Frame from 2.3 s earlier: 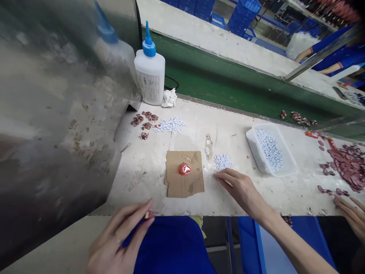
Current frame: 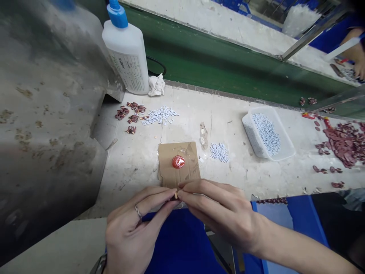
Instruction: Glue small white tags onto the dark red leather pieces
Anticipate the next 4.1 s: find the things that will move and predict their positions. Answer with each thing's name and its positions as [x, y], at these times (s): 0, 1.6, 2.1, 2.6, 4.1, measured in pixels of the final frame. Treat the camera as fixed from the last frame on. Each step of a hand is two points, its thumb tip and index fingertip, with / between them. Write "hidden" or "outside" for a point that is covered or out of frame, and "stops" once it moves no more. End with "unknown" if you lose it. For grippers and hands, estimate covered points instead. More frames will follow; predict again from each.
dark red leather piece: [174, 196] [209, 115] stops
dark red leather piece: hidden hidden hidden [143, 208] [171, 200]
small white tag: hidden hidden [209, 157] [206, 160] [181, 188]
right hand: [190, 202]/[177, 199] [216, 156]/[212, 155] [215, 160]/[210, 163] [215, 164]/[210, 168] [188, 192]/[183, 193]

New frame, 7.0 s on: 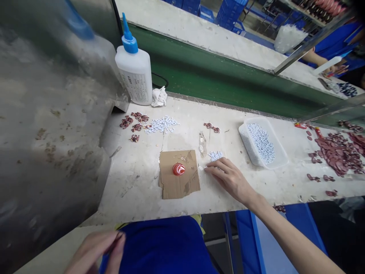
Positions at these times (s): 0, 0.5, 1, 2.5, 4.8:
dark red leather piece: hidden [152, 196] [156, 191] [171, 200] [218, 136]
small white tag: [204, 169] [204, 167] [193, 169] [177, 196] hidden
right hand: [214, 171]/[204, 171] [208, 169]/[205, 170] [198, 171]/[196, 173] [184, 200]/[177, 200] [209, 169]/[207, 170]

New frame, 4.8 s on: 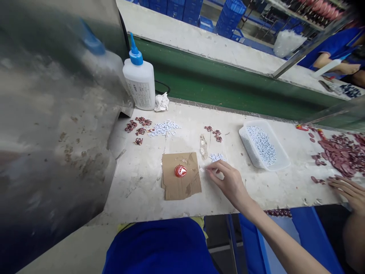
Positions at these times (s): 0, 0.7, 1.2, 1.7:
dark red leather piece: hidden hidden [158, 199] [176, 201]
small white tag: [205, 169] [186, 170] [186, 172] [183, 196]
right hand: [210, 171]/[207, 172] [191, 172]/[188, 174] [191, 172]/[188, 173] [187, 201]/[184, 200]

